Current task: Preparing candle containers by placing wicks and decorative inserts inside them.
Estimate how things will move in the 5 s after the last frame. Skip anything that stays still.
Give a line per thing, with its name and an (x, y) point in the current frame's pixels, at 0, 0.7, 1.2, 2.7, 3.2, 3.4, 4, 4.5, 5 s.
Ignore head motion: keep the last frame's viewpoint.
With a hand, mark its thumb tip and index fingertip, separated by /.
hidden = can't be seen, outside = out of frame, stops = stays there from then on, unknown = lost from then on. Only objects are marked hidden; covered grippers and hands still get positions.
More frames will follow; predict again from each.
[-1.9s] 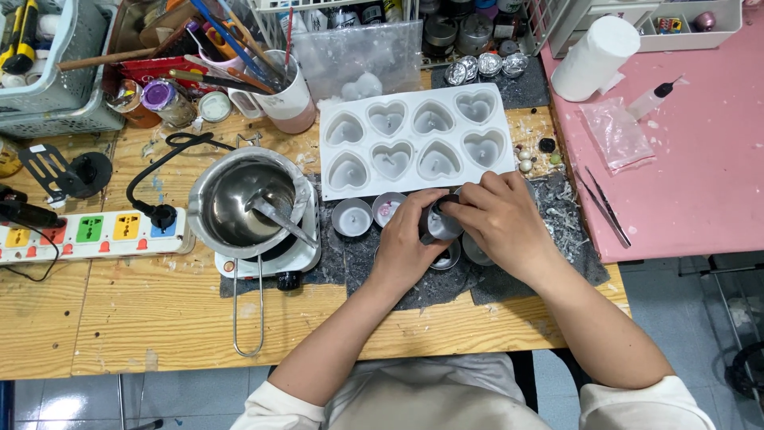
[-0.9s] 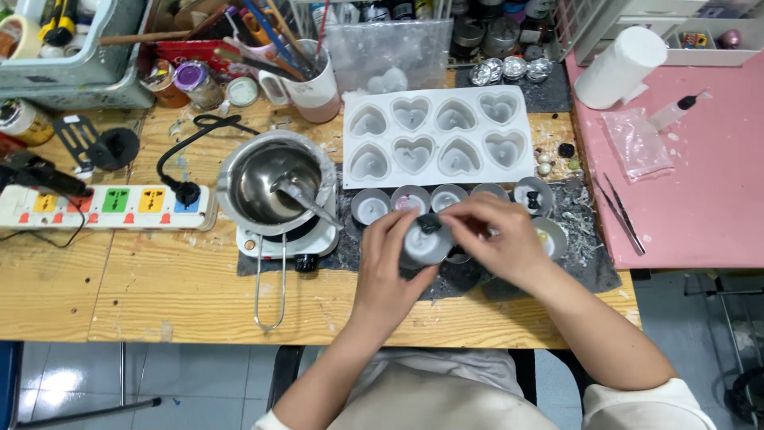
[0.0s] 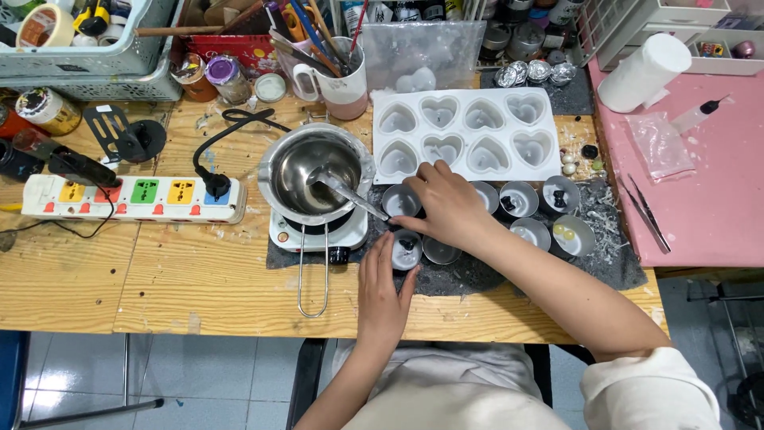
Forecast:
metal tealight cup with wick: (401, 202) (425, 196) (495, 200) (497, 179) (547, 154) (542, 139) (499, 133) (490, 132) (503, 134)
white silicone heart mold: (466, 135) (466, 135) (466, 135) (473, 134) (470, 132) (468, 133) (453, 132) stops
left hand: (416, 270)/(389, 235) (420, 268)/(391, 227) (492, 227)/(477, 174) (508, 203)/(485, 155) (566, 179)/(531, 135) (564, 157)/(525, 134) (510, 137)/(492, 134) (500, 136)/(485, 140) (518, 142)/(496, 133)
right hand: (395, 223)/(410, 184) (423, 222)/(424, 175) (490, 226)/(510, 175) (575, 128)/(563, 122) (570, 134)/(550, 116) (571, 136)/(548, 113) (575, 127)/(563, 109) (541, 133)/(540, 126) (543, 137)/(543, 124)

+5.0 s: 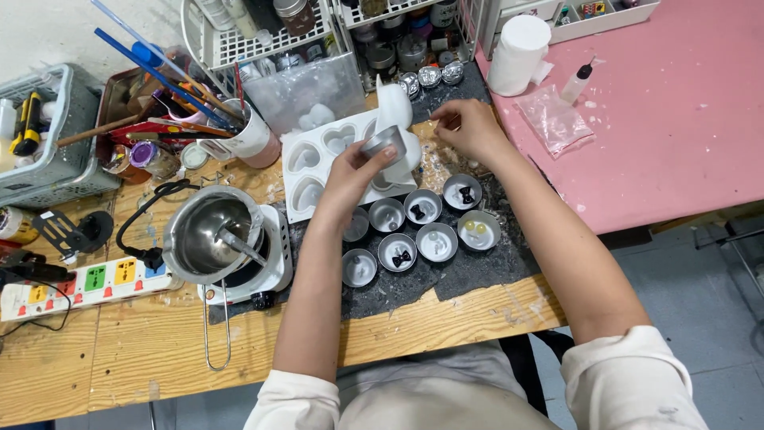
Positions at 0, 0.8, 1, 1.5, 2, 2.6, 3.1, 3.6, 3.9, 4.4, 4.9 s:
metal tealight cup with wick: (383, 146) (378, 190) (379, 197) (381, 198) (383, 198) (382, 193) (384, 195) (381, 191) (382, 191) (380, 194) (381, 198)
white silicone heart mold: (351, 153) (375, 151) stops
small black bead: hidden (454, 131) (410, 178) (369, 210) (377, 209) (381, 205) (383, 207) (379, 202) (378, 204) (376, 207) hidden
small black bead: hidden hidden hidden hidden hidden hidden (478, 106) (410, 148) (396, 168) (371, 205) hidden
left hand: (391, 152)/(384, 144) (389, 215)/(368, 166) (391, 221)/(370, 172) (395, 217)/(367, 174) (392, 218)/(369, 176) (398, 214)/(364, 170) (396, 216)/(368, 174) (394, 212)/(363, 168) (398, 214)/(365, 171) (401, 211)/(358, 178) (400, 218)/(359, 181)
right hand: (437, 134)/(436, 122) (457, 138)/(458, 122) (418, 179)/(419, 166) (397, 210)/(378, 196) (393, 225)/(377, 209) (504, 121)/(506, 119) (488, 116)/(480, 97) (418, 152)/(413, 138) (378, 218)/(361, 206) (394, 216)/(378, 203) (377, 231)/(369, 213)

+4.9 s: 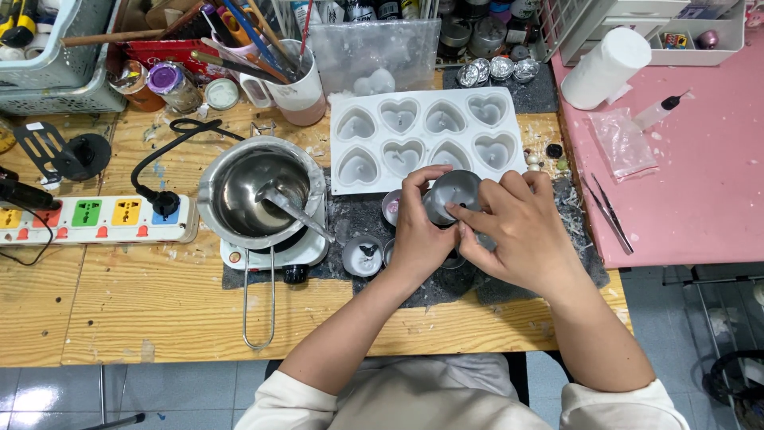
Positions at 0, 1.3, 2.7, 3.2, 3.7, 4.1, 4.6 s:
metal tealight cup with wick: (455, 196) (454, 198) (447, 199) (468, 202) (473, 205) (473, 206) (477, 212)
small black bead: hidden hidden (432, 203) (453, 192) hidden hidden hidden
left hand: (468, 220)/(437, 174) (469, 220)/(435, 180) (476, 216)/(436, 176) (481, 233)/(471, 171) (474, 236)/(471, 176) (473, 236)/(471, 176) (471, 246)/(482, 186)
right hand: (459, 232)/(452, 211) (457, 233)/(452, 213) (552, 170)/(549, 155) (549, 152)/(555, 141) (495, 224)/(492, 206) (487, 233)/(481, 216) (495, 228)/(496, 217)

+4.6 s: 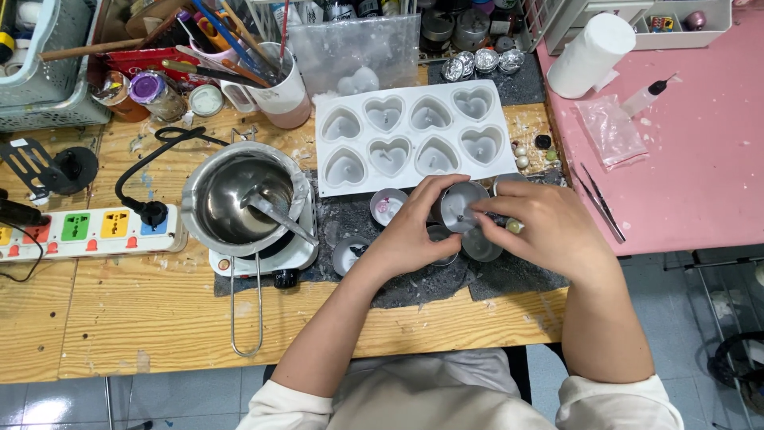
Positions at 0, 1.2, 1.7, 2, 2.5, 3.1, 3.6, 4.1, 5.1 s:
metal tealight cup with wick: (463, 207) (456, 209) (427, 199) (355, 205) (349, 210) stops
round black ornament: (543, 141) (543, 141) (543, 141) (543, 141) (543, 141) (543, 141) (550, 133) (440, 188) (432, 191)
small black bead: hidden hidden (416, 183) (346, 197) (343, 202) stops
small black bead: hidden hidden (410, 195) (341, 210) (339, 216) stops
left hand: (458, 241)/(466, 179) (451, 241)/(461, 181) (390, 283)/(385, 247) (367, 303)/(366, 278) (368, 299)/(368, 271) (429, 226)/(429, 200) (432, 221)/(425, 192) (425, 216)/(423, 187) (421, 219)/(428, 184)
right hand: (481, 222)/(482, 211) (490, 199)/(492, 188) (446, 186)/(448, 180) (365, 191)/(368, 186) (387, 174)/(392, 164) (556, 134)/(559, 122) (551, 143)/(553, 131) (452, 194)/(447, 182) (448, 202)/(440, 187)

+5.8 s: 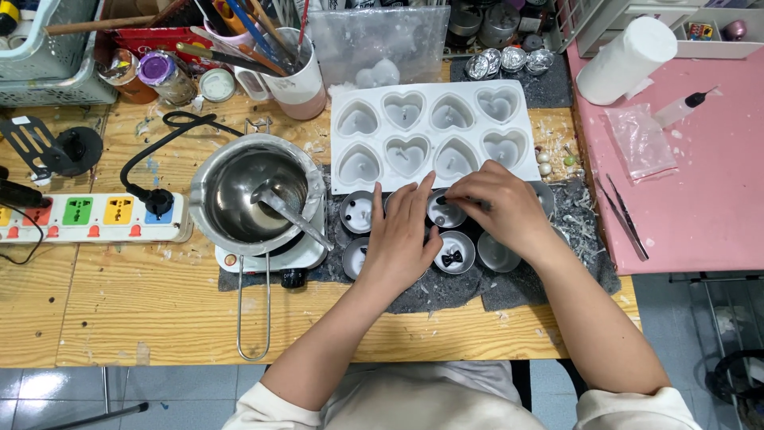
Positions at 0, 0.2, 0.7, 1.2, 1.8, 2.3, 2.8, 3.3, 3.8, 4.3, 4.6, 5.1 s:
light green bead: (569, 160) (569, 160) (569, 160) (569, 160) (569, 160) (564, 162) (556, 190) (498, 265) (484, 265) stops
left hand: (433, 232)/(429, 174) (431, 231)/(433, 171) (429, 233)/(434, 177) (429, 235)/(433, 177) (432, 239)/(437, 182) (436, 236)/(448, 200) (483, 268)/(482, 231) (481, 268)/(491, 239) (481, 272)/(492, 240) (483, 273)/(494, 241) (482, 271)/(492, 241) (482, 272)/(486, 245)
right hand: (457, 208)/(451, 195) (454, 209)/(446, 195) (455, 211)/(442, 198) (461, 218)/(441, 202) (602, 147)/(597, 127) (571, 167)/(573, 160) (562, 200)/(570, 183) (508, 276)/(510, 260) (505, 294)/(494, 276) (499, 295)/(491, 273) (499, 299)/(490, 271) (598, 190)/(596, 182)

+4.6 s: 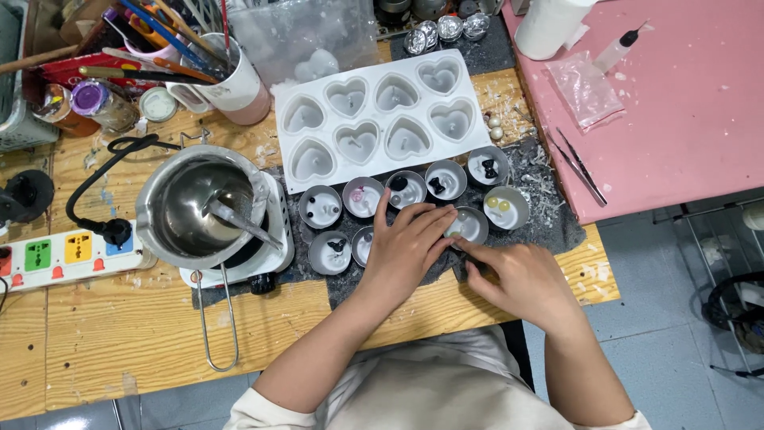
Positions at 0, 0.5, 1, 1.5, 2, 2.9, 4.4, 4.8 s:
left hand: (449, 244)/(454, 213) (449, 245)/(449, 217) (448, 246)/(446, 217) (446, 247)/(446, 217) (449, 248)/(448, 215) (449, 248)/(449, 216) (498, 201)/(497, 167) (498, 181)/(509, 99)
right hand: (468, 268)/(457, 242) (550, 144)/(548, 136) (546, 127)/(534, 124) (550, 150)/(554, 139) (540, 160)/(534, 138) (541, 148)/(530, 135) (569, 116)/(577, 92) (574, 84)/(583, 62)

